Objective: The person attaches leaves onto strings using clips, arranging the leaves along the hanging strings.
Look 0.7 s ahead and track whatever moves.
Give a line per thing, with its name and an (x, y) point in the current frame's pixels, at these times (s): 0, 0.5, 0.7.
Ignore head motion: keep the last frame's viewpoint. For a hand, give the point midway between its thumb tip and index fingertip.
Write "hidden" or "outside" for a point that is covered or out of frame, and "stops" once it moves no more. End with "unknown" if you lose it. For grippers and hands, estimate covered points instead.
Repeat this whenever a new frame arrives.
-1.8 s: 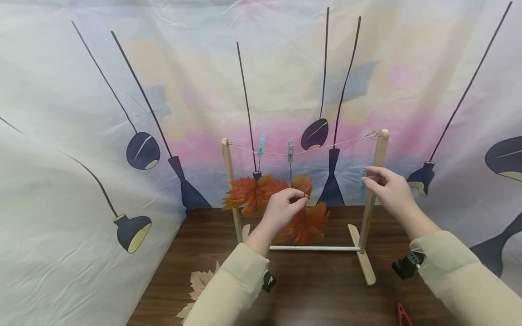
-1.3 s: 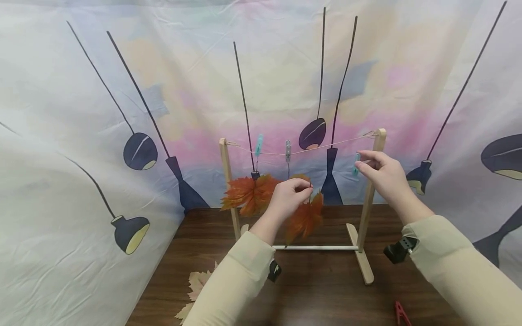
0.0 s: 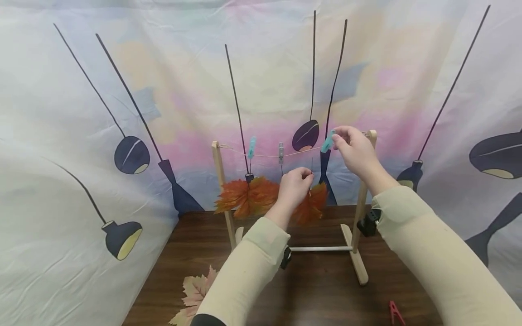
right hand: (328, 133) (322, 128) (317, 128)

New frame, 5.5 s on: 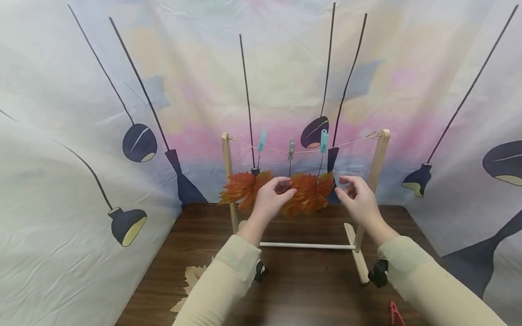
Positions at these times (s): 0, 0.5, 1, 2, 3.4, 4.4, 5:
left hand: (288, 186) (283, 195) (280, 203) (271, 222) (247, 249) (228, 270) (222, 289)
right hand: (332, 184) (334, 193) (334, 203) (335, 228) (348, 254) (361, 271) (370, 289)

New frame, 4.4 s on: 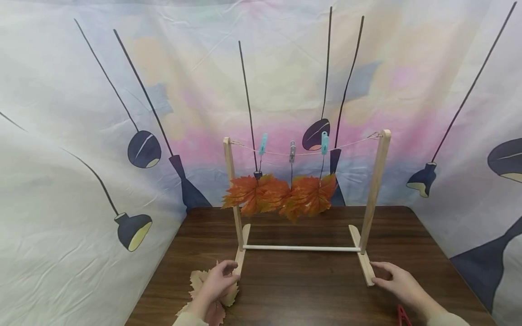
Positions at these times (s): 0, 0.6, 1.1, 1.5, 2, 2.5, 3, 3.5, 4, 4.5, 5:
orange maple leaf with pale back: (206, 292) (206, 292) (206, 292) (206, 292) (211, 292) (211, 293) (219, 296) (221, 295) (222, 297) (218, 299) (214, 306)
red clothespin: (404, 316) (404, 316) (404, 316) (403, 316) (391, 313) (386, 312) (375, 303) (370, 304) (364, 302) (362, 300) (360, 300)
left hand: (232, 273) (227, 292) (226, 306) (224, 309) (226, 310) (228, 313) (239, 309) (241, 313) (244, 316) (245, 315) (246, 312)
right hand: (366, 273) (376, 291) (388, 303) (395, 314) (386, 312) (379, 311) (370, 303) (365, 309) (362, 306) (358, 305) (355, 303)

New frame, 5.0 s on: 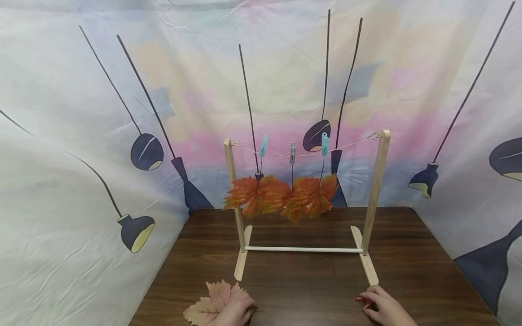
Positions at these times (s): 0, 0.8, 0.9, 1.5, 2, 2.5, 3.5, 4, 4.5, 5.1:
orange maple leaf with pale back: (214, 306) (214, 303) (214, 303) (215, 299) (223, 304) (223, 300) (259, 274) (277, 261) (292, 239) (302, 224)
red clothespin: (361, 301) (360, 296) (360, 296) (361, 288) (359, 280) (359, 269) (359, 238) (359, 227) (359, 203) (366, 184)
left hand: (247, 313) (245, 305) (246, 303) (245, 290) (244, 283) (238, 268) (259, 247) (270, 228) (284, 210) (299, 194)
right hand: (357, 305) (352, 305) (353, 303) (352, 290) (347, 281) (343, 268) (349, 240) (349, 229) (350, 204) (359, 183)

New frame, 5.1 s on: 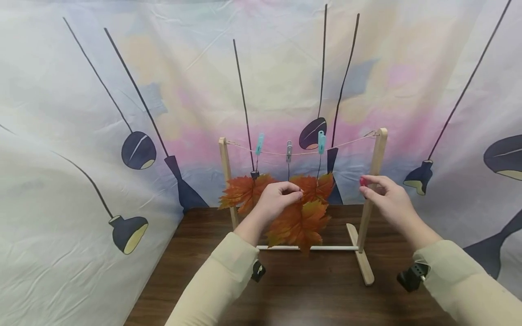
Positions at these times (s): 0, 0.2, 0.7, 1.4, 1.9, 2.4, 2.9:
orange maple leaf with pale back: (299, 224) (303, 221) (312, 213) (328, 208) (330, 201) (336, 199) (340, 195)
red clothespin: (363, 183) (366, 177) (368, 168) (369, 153) (363, 141) (366, 135) (358, 130)
left hand: (296, 193) (302, 191) (311, 184) (324, 177) (327, 170) (333, 165) (336, 161)
right hand: (356, 182) (359, 175) (362, 161) (364, 144) (358, 135) (362, 126) (354, 121)

